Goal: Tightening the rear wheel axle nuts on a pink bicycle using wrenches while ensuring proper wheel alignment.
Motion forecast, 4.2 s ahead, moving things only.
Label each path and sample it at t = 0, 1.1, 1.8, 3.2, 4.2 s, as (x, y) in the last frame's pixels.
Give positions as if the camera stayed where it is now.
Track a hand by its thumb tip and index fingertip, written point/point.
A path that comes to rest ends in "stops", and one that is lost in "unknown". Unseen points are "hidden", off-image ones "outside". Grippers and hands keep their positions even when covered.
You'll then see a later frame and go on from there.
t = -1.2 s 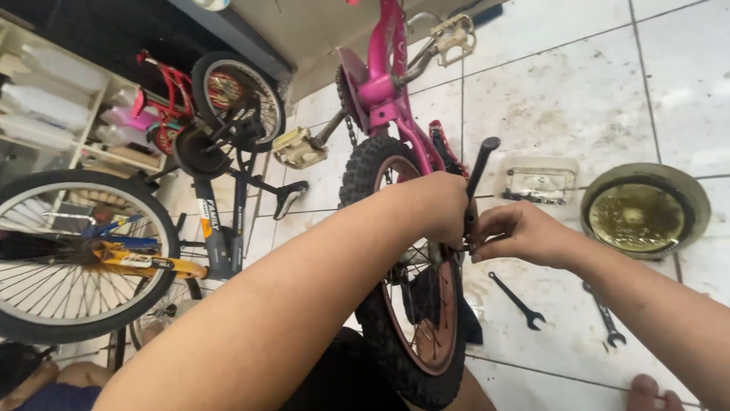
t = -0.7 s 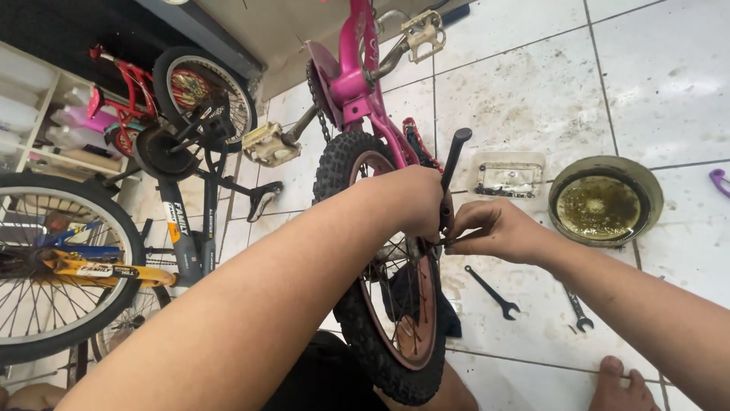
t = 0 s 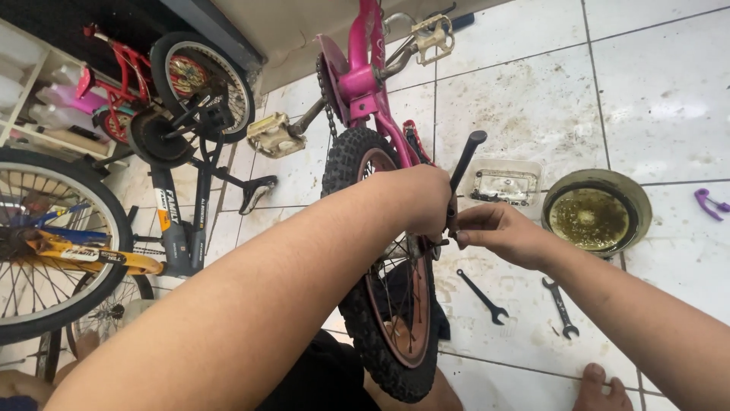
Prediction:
small axle nut: (449, 239) (454, 243) (446, 237) (443, 238) (437, 248)
left hand: (434, 241)/(422, 225) (434, 244)/(430, 224) (433, 238)/(440, 226) (432, 235)/(445, 228) (432, 243)/(428, 226)
right hand: (459, 241)/(451, 226) (458, 251)/(456, 235) (458, 244)/(450, 233) (482, 201)/(463, 250) (440, 251)/(440, 233)

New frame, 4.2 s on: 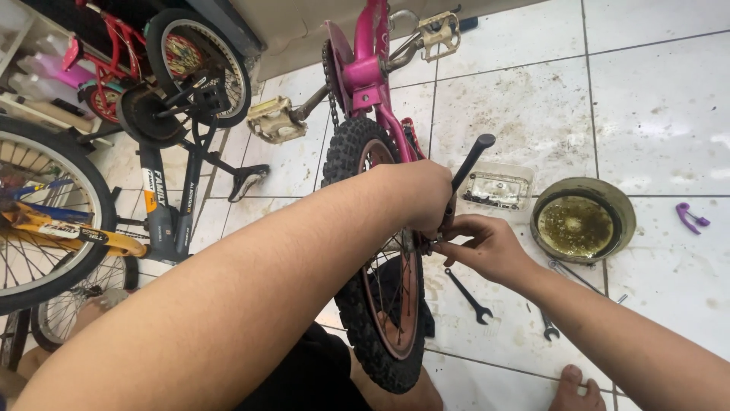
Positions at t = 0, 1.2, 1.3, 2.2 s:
black metal kickstand: (462, 174) (466, 186) (466, 186) (471, 191)
right hand: (435, 248)/(435, 230) (448, 239)/(438, 234) (444, 239)/(436, 233) (429, 263)/(429, 230)

